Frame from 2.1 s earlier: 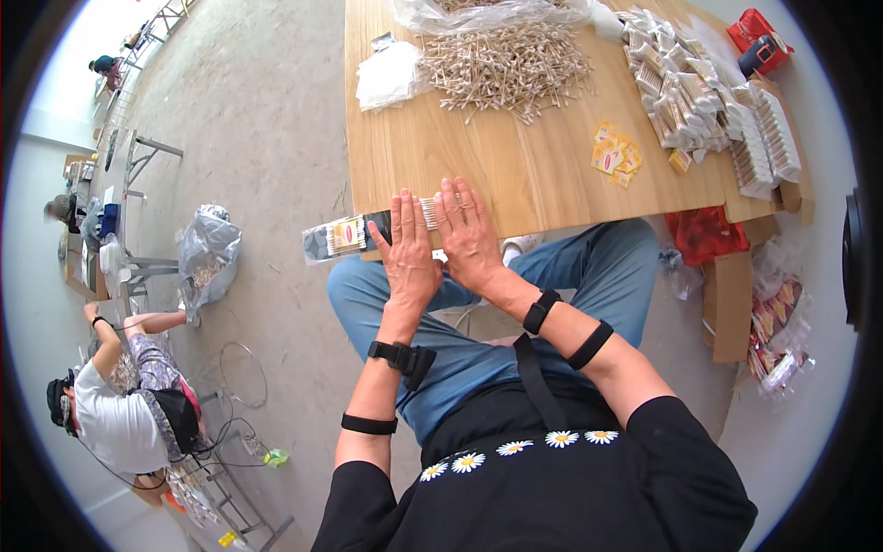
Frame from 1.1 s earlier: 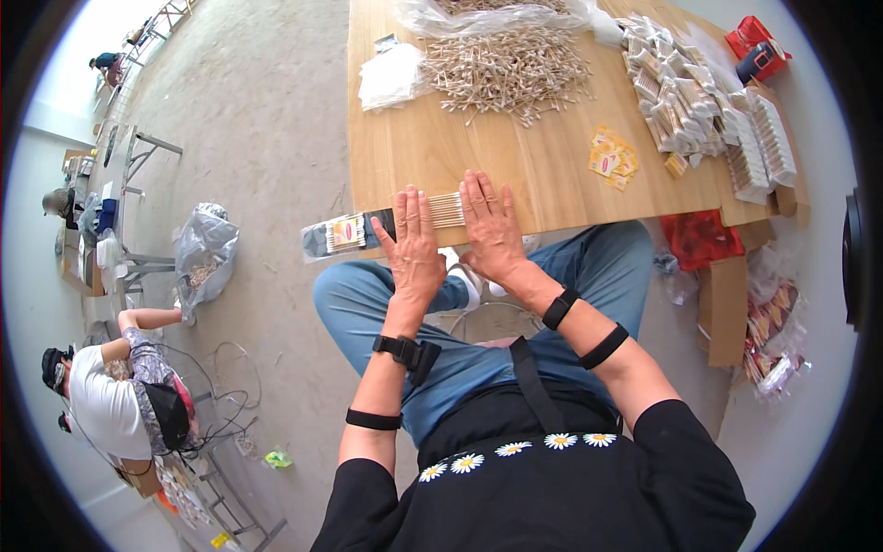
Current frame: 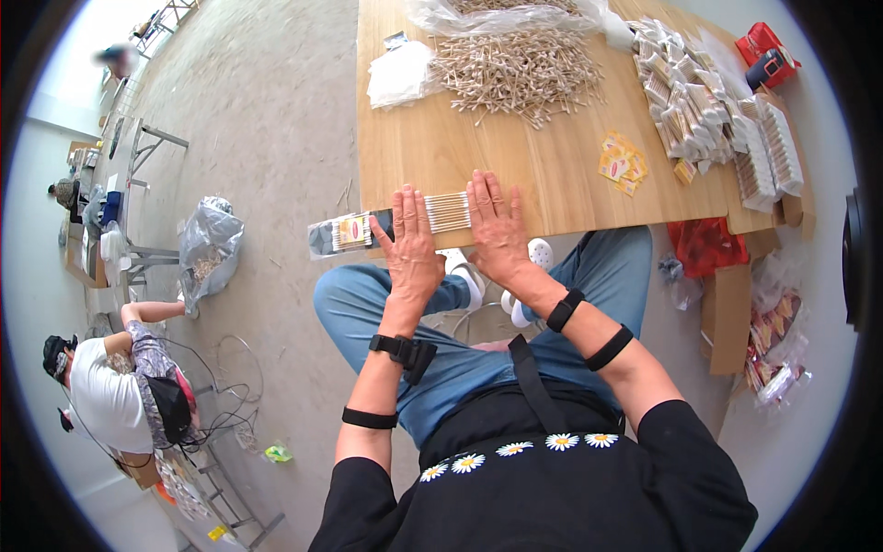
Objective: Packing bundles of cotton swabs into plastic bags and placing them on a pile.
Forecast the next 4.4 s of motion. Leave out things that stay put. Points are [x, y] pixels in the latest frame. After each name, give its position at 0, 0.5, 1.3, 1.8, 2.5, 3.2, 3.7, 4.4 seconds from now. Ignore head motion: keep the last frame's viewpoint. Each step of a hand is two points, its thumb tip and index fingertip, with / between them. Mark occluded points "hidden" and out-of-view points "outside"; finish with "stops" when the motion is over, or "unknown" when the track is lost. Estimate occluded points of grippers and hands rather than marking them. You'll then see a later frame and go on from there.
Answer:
neat row of cotton swabs: [447, 213] [449, 211] [453, 208] [445, 212] [453, 210] [439, 217] [397, 225] [389, 223]
left hand: [439, 255]/[415, 194] [440, 255]/[411, 195] [447, 258]/[436, 198] [446, 245]/[438, 197] [408, 274]/[375, 237] [339, 223]/[355, 228] [341, 222]/[354, 217] [343, 219]/[352, 216]
right hand: [474, 252]/[471, 187] [476, 248]/[477, 182] [471, 256]/[470, 192] [454, 249]/[446, 193] [461, 249]/[453, 191] [443, 265]/[438, 199] [405, 269]/[396, 208] [388, 249]/[393, 202]

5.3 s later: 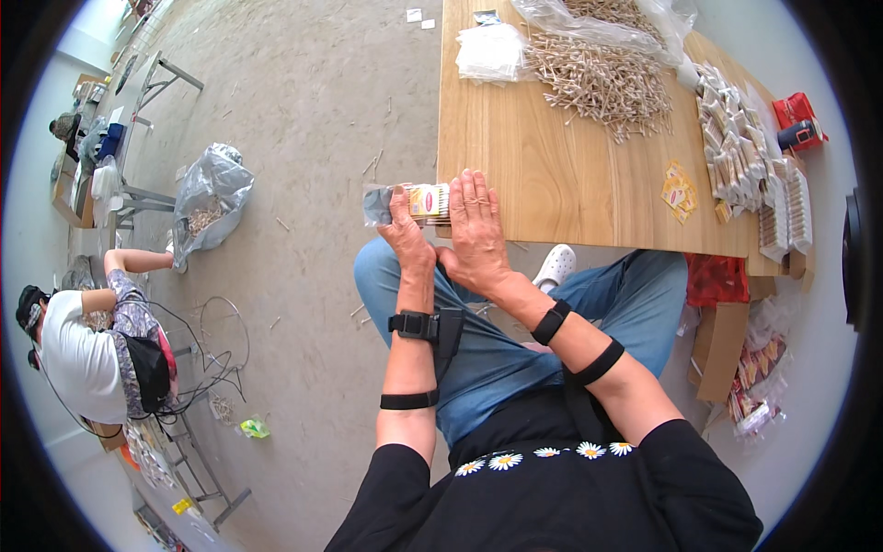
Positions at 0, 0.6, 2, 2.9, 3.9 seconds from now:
right hand: [443, 241]/[458, 179] [449, 217]/[458, 179] [436, 253]/[466, 182] [441, 251]/[463, 180] [432, 252]/[455, 181]

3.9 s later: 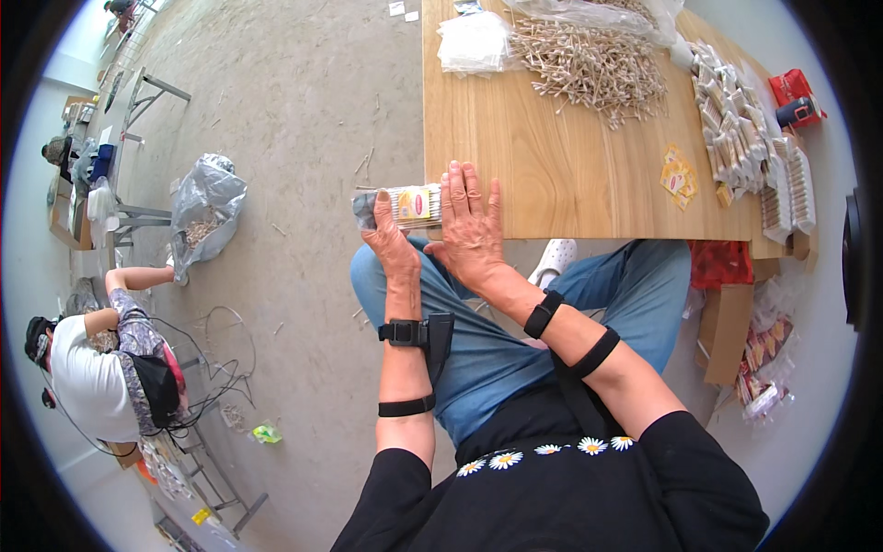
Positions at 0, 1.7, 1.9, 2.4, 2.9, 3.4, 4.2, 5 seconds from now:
left hand: [380, 194]/[386, 195] [365, 217]/[365, 217] [370, 248]/[356, 241] [517, 195]/[503, 164] [540, 200]/[522, 157] [537, 184]/[519, 143] [531, 228]/[526, 182] [529, 239]/[524, 199]
right hand: [426, 252]/[445, 179] [480, 189]/[500, 142] [517, 122]/[528, 87] [537, 173]/[550, 135] [562, 93]/[553, 64] [576, 156]/[573, 141] [565, 160]/[561, 146] [549, 197]/[550, 191]

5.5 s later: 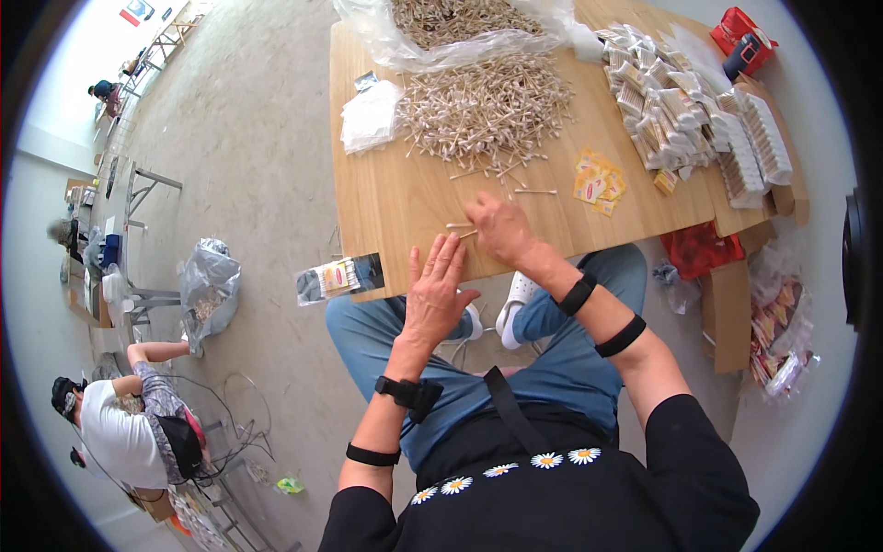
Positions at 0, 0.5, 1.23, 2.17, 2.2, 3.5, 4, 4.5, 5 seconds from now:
right hand: [482, 223]/[479, 218] [474, 219]/[469, 216] [496, 200]/[498, 192] [517, 214]/[523, 203] [520, 214]/[526, 203] [466, 180]/[473, 175] [485, 204]/[485, 204] [468, 209]/[471, 204] [505, 185]/[507, 186]

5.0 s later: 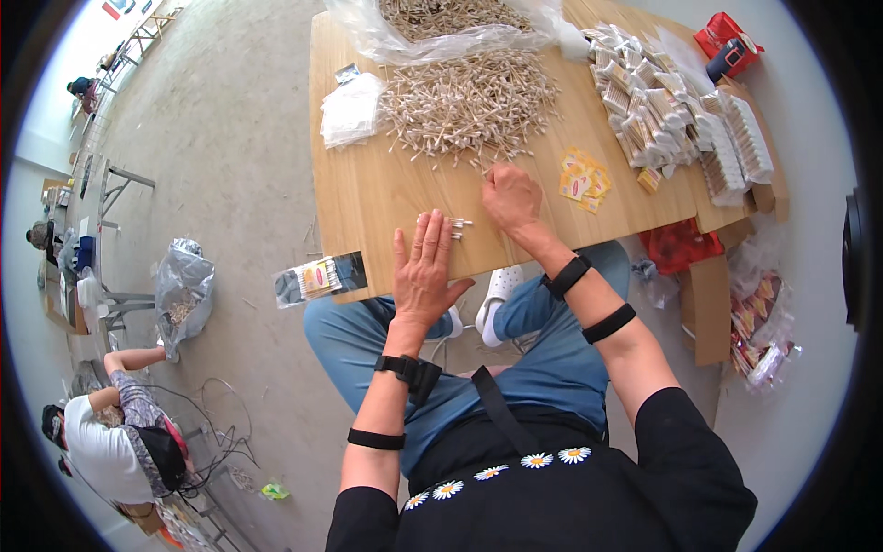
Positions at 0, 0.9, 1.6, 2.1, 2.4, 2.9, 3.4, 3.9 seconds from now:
right hand: [489, 183]/[491, 184] [454, 216]/[453, 215] [501, 169]/[499, 166] [502, 165]/[498, 161] [474, 187]/[473, 182] [477, 186]/[474, 179] [462, 197]/[462, 193] [454, 215]/[453, 213]

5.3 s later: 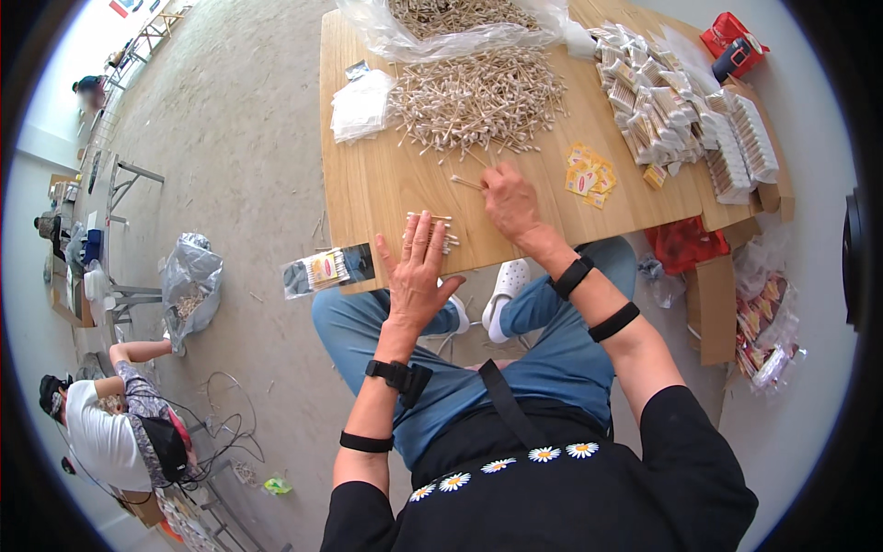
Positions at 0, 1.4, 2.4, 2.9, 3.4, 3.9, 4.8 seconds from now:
right hand: [488, 190]/[486, 186] [455, 192]/[460, 188] [482, 182]/[481, 174] [486, 187]/[493, 180] [498, 183]/[500, 180] [471, 189]/[473, 178] [438, 255]/[441, 201]

